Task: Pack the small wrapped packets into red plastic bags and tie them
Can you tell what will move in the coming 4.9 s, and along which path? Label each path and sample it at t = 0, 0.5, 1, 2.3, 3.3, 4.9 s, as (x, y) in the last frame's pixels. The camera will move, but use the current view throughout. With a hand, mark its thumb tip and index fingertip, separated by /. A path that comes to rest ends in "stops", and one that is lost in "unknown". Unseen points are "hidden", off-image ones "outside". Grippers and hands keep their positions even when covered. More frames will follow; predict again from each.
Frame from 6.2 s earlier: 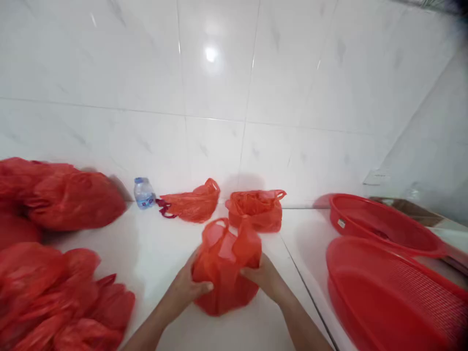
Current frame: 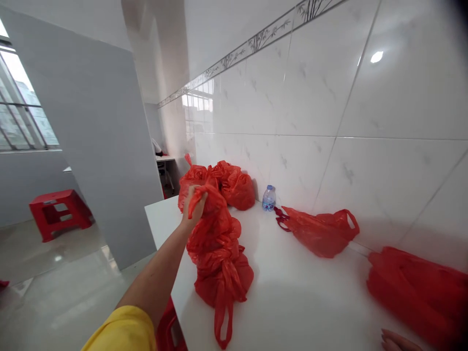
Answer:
bundle of spare red plastic bags: (420, 292) (420, 292) (420, 292) (420, 292) (420, 292) (434, 300)
pile of tied red plastic bags: (219, 265) (219, 265) (222, 257) (223, 243) (227, 241) (227, 241)
left hand: (209, 196)/(206, 189) (205, 203)/(205, 205) (225, 246)/(229, 235) (237, 263)/(232, 237) (409, 331)/(428, 294) (426, 350)/(401, 316)

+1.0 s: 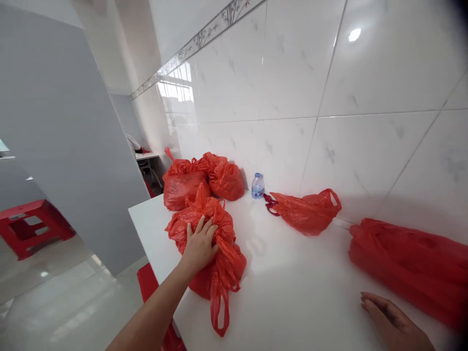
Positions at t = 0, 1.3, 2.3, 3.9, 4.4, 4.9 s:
red plastic bag: hidden hidden hidden (388, 286) (390, 296) (391, 309)
pile of tied red plastic bags: (211, 250) (211, 235) (214, 234) stops
left hand: (213, 239)/(217, 227) (228, 253)/(220, 229) (382, 291)/(397, 256) (396, 303)/(375, 278) unknown
right hand: (365, 300)/(364, 298) (364, 303)/(364, 300) (372, 291)/(365, 292) (417, 298)/(428, 278) (412, 301)/(412, 282) unknown

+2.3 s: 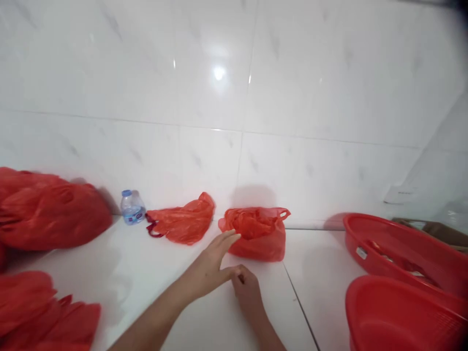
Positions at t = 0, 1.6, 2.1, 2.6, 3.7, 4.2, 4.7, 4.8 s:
red plastic bag: hidden (237, 263) (233, 276) (227, 296) outside outside (229, 344) outside
bundle of spare red plastic bags: (255, 233) (246, 234) (251, 235) (248, 231) stops
left hand: (229, 273)/(235, 237) (239, 275)/(231, 260) unknown
right hand: (234, 269)/(231, 273) (252, 258)/(254, 240) (254, 258)/(253, 244) unknown

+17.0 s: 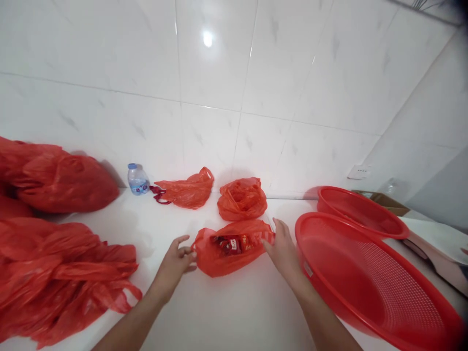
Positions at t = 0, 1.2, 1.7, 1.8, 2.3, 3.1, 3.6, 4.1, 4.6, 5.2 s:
red plastic bag: (232, 247) (221, 243) (222, 247) (223, 245) (224, 257) (221, 260) (226, 263) (224, 262) (223, 265) (226, 265)
left hand: (199, 248)/(191, 237) (190, 247)/(180, 224) (202, 229)/(205, 226) (205, 231)/(208, 229) (214, 235)/(219, 228) (208, 228)/(215, 230) (226, 244)/(216, 220) (215, 228)/(219, 226) (216, 230)/(221, 229) (224, 238)/(229, 233)
right hand: (266, 236)/(270, 224) (248, 246)/(253, 215) (245, 230)/(242, 221) (242, 229)/(238, 224) (233, 231)/(228, 230) (229, 231)/(220, 225) (229, 225)/(228, 234) (235, 226)/(222, 235) (222, 240)/(223, 231) (232, 239)/(226, 234)

